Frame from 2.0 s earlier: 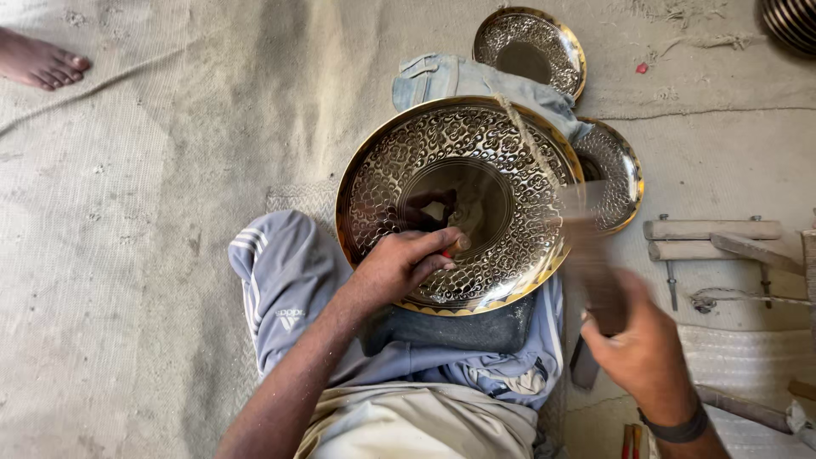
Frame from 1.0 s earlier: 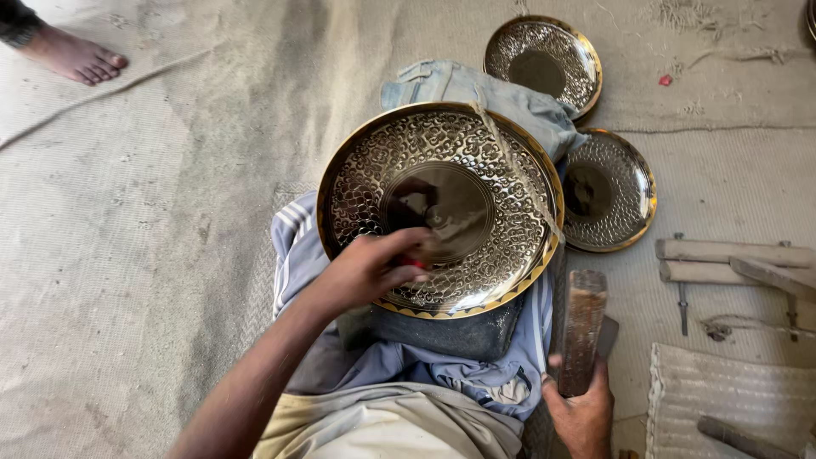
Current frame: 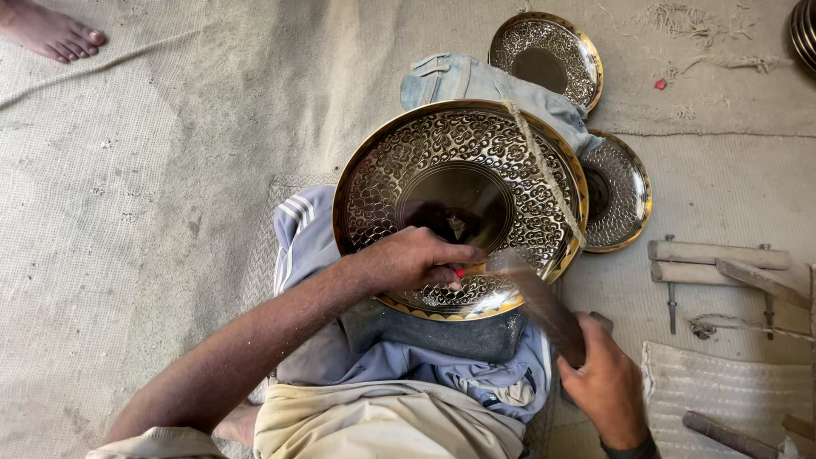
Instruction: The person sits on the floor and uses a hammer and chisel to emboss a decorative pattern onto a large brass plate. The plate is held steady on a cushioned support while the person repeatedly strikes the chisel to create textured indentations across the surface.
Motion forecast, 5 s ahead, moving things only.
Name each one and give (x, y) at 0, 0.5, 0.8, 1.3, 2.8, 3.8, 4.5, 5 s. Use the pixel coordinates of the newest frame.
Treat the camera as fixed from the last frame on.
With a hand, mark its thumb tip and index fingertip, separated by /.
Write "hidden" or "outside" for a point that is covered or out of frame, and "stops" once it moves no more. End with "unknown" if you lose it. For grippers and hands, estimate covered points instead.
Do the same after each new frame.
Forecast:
wooden block mallet: (543, 306) (579, 307) (640, 317) (568, 316) (515, 265) (514, 244) (484, 212) (527, 231)
small chisel with red band: (468, 270) (469, 272) (470, 270) (469, 267) (429, 259) (393, 262) (403, 258) (413, 259)
left hand: (461, 290)/(485, 258) (462, 288)/(488, 260) (460, 288)/(487, 259) (458, 279)/(489, 258) (429, 276)/(430, 243) (413, 271)/(392, 247) (420, 270)/(400, 242) (421, 266)/(402, 239)
right hand: (559, 358)/(578, 319) (566, 350)/(593, 314) (567, 344)/(587, 335) (561, 357)/(586, 324) (560, 314)/(557, 253) (548, 296)/(548, 229) (536, 252)/(523, 189) (569, 235)/(521, 198)

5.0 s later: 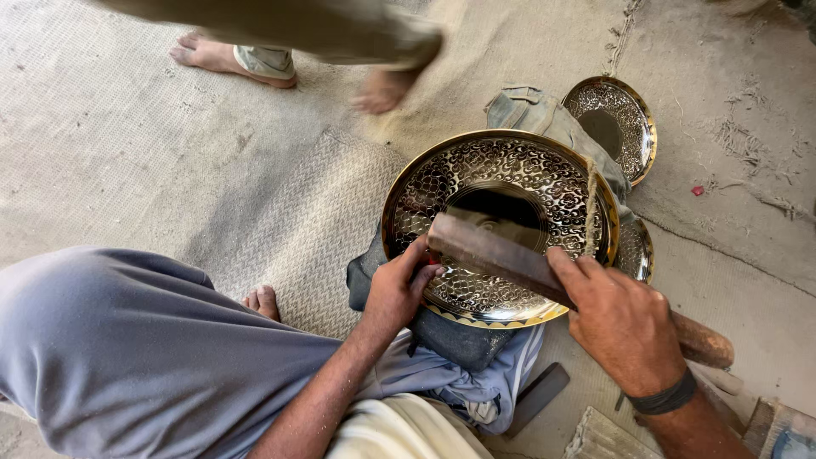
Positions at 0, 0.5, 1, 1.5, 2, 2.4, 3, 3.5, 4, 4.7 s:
wooden block mallet: (548, 278) (527, 260) (533, 238) (516, 247) (530, 263) (515, 217) (511, 240) (516, 218) (511, 240) (515, 249)
small chisel with red band: (432, 258) (432, 254) (433, 246) (417, 249) (415, 249) (418, 245) (417, 244) (416, 243) (418, 247) (420, 240)
right hand: (584, 298)/(557, 247) (567, 311)/(561, 245) (560, 301)/(566, 236) (548, 313)/(557, 242) (575, 292)/(543, 236) (549, 285)/(555, 221) (542, 293)/(538, 226) (545, 279)/(559, 213) (550, 297)/(547, 238) (564, 297)/(554, 229)

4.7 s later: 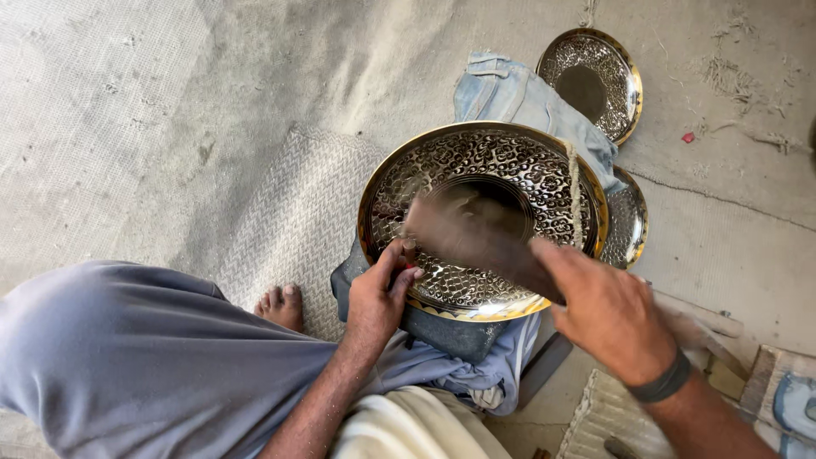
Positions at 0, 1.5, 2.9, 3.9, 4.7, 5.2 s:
wooden block mallet: (502, 255) (581, 284) (524, 252) (524, 241) (512, 254) (507, 259)
small chisel with red band: (407, 254) (373, 239) (420, 264) stops
left hand: (417, 275)/(407, 242) (393, 255)/(381, 231) (428, 280)/(420, 250) (426, 282)/(422, 249) stops
right hand: (557, 299)/(540, 233) (521, 321)/(575, 298) (570, 321)/(575, 251) (543, 302)/(553, 240) (546, 320)/(552, 255) (549, 327)/(552, 260)

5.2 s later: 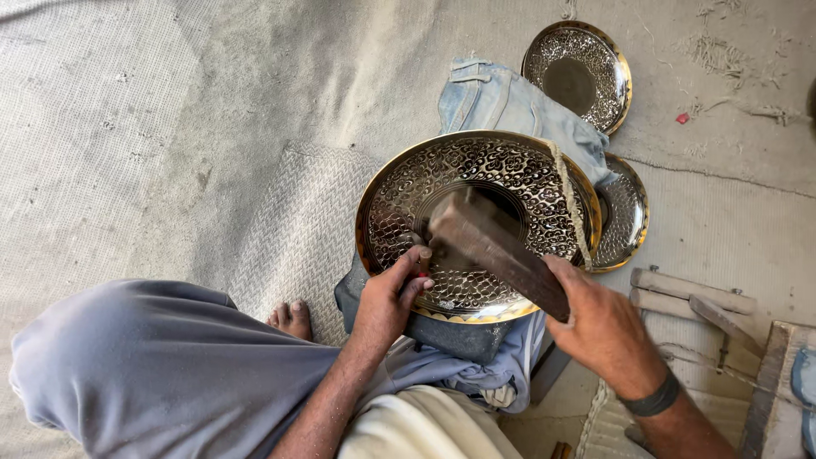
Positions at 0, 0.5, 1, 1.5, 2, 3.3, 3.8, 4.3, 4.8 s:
wooden block mallet: (502, 254) (521, 289) (503, 255) (521, 228) (574, 218) (533, 230) (521, 281) (500, 259) (562, 275)
small chisel with red band: (422, 263) (423, 275) (415, 264) (415, 262) (416, 261) (417, 260) (418, 266) (418, 257) (368, 246)
left hand: (425, 282)/(422, 248) (426, 281)/(415, 249) (422, 281)/(415, 252) (424, 280)/(416, 249) (424, 280)/(417, 249) (423, 281)/(418, 247) (424, 279)/(417, 246) (422, 279)/(416, 244) (390, 269)/(378, 237)
right hand: (549, 317)/(547, 250) (552, 322)/(544, 262) (542, 307)/(542, 245) (542, 288)/(547, 233) (540, 288)/(558, 244) (539, 289)/(548, 242) (549, 314)/(543, 257) (539, 316)/(540, 252) (535, 334)/(575, 283)

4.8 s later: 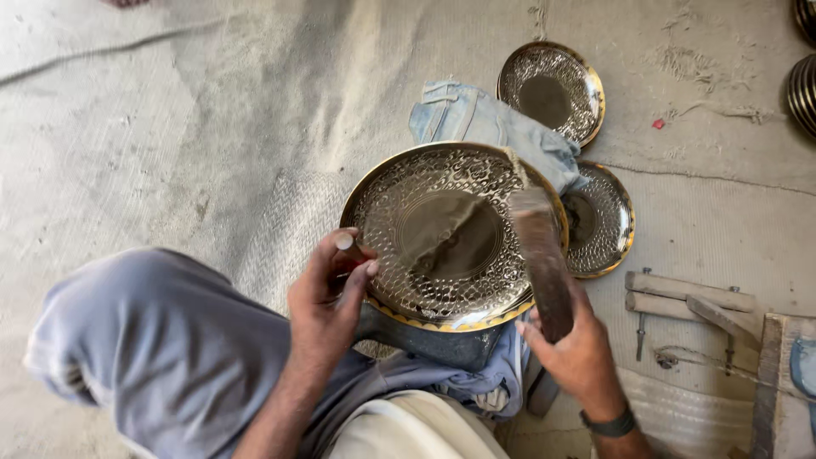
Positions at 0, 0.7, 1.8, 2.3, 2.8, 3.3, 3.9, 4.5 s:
wooden block mallet: (543, 264) (513, 329) (553, 284) (518, 312) (535, 332) (519, 320) (532, 319) (630, 293)
small chisel with red band: (347, 251) (440, 283) (438, 281) (435, 285) (435, 285) (435, 282) (434, 282) (439, 276)
left hand: (370, 271)/(356, 242) (441, 299)/(443, 270) (439, 298)/(442, 267) stops
right hand: (523, 325)/(557, 271) (533, 379)/(553, 328) (553, 350)/(580, 297) (548, 362)/(559, 304) (555, 371)/(561, 308) (550, 380)/(560, 312) (553, 356)/(567, 302) (556, 341)/(577, 321)

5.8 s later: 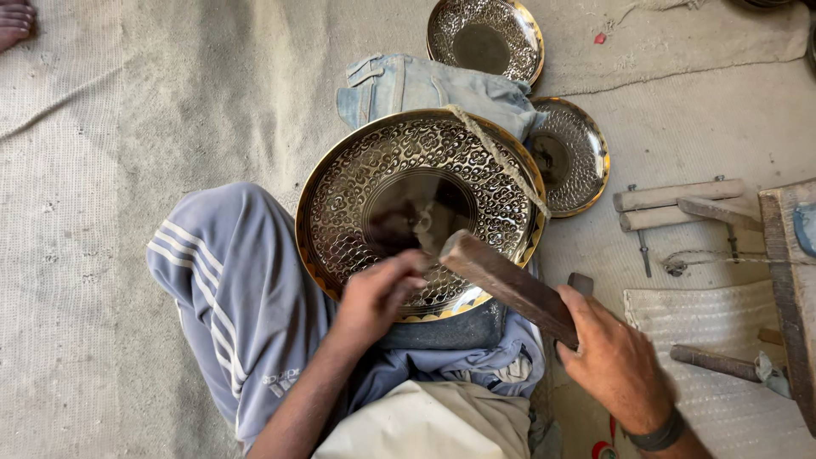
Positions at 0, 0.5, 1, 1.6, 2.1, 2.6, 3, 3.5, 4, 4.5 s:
wooden block mallet: (515, 289) (551, 308) (597, 276) (567, 290) (590, 282) (552, 292) (666, 263) (630, 261) (612, 263) (661, 258)
small chisel with red band: (418, 272) (457, 272) (459, 277) (458, 275) (459, 276) (457, 268) stops
left hand: (418, 277)/(414, 253) (454, 294)/(467, 259) (456, 295)/(472, 260) (453, 294)/(472, 261) (452, 292)/(472, 258) (457, 287)/(468, 253) stops
right hand: (557, 344)/(563, 286) (533, 353)/(557, 317) (560, 320)/(582, 290) (566, 335)/(587, 291) (559, 329)/(583, 301) (561, 342)/(585, 297) (568, 313)/(594, 289) (582, 313)/(599, 292) (571, 319)/(591, 291) (581, 317)/(602, 291)

